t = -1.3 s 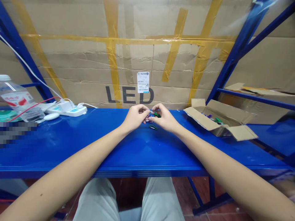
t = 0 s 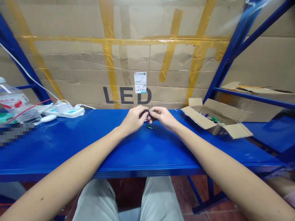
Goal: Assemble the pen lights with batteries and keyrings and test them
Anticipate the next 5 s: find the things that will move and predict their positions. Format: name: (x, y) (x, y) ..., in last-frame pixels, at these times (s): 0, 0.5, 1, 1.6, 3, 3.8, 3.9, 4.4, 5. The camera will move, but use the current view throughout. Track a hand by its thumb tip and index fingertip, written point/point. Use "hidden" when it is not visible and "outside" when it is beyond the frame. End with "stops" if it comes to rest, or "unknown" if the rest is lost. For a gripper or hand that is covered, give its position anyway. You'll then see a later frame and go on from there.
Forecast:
green pen light body: (149, 113) (147, 115) (136, 116) hidden (145, 116) (148, 117) (147, 117) (145, 116) (145, 117)
green pen light end cap: (151, 128) (151, 128) (149, 125) hidden (148, 113) hidden hidden hidden hidden
left hand: (148, 113)/(150, 112) (149, 124)/(150, 109) (141, 111)/(141, 112) (148, 116)/(144, 120) (145, 114)/(148, 111) (147, 111)/(142, 116) (149, 112)/(143, 117) (126, 98)/(141, 106) (122, 97)/(140, 103)
right hand: (147, 112)/(149, 114) (149, 110)/(150, 114) (151, 126)/(152, 127) (145, 121)/(141, 114) (148, 115)/(146, 113) (146, 120)/(146, 120) (146, 120)/(144, 121) (147, 117)/(146, 120) (146, 119)/(144, 121)

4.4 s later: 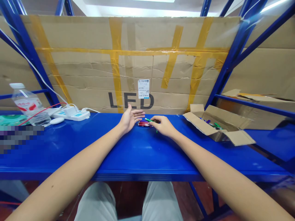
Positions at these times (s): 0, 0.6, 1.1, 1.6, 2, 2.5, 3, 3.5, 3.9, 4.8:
left hand: (130, 103)/(144, 111) (127, 102)/(143, 108) (131, 103)/(145, 111) (131, 104)/(146, 112) (131, 104)/(146, 111) (131, 104)/(146, 111) (131, 104)/(146, 111) (130, 104)/(146, 111) (131, 104)/(147, 111) (143, 115)/(143, 117)
right hand: (150, 122)/(149, 125) (149, 123)/(147, 125) (148, 124)/(147, 126) (149, 124)/(149, 127) (148, 124)/(147, 126) (148, 125)/(147, 126) (150, 121)/(150, 124) (151, 119)/(152, 123) (150, 120)/(151, 124) (152, 117)/(150, 118)

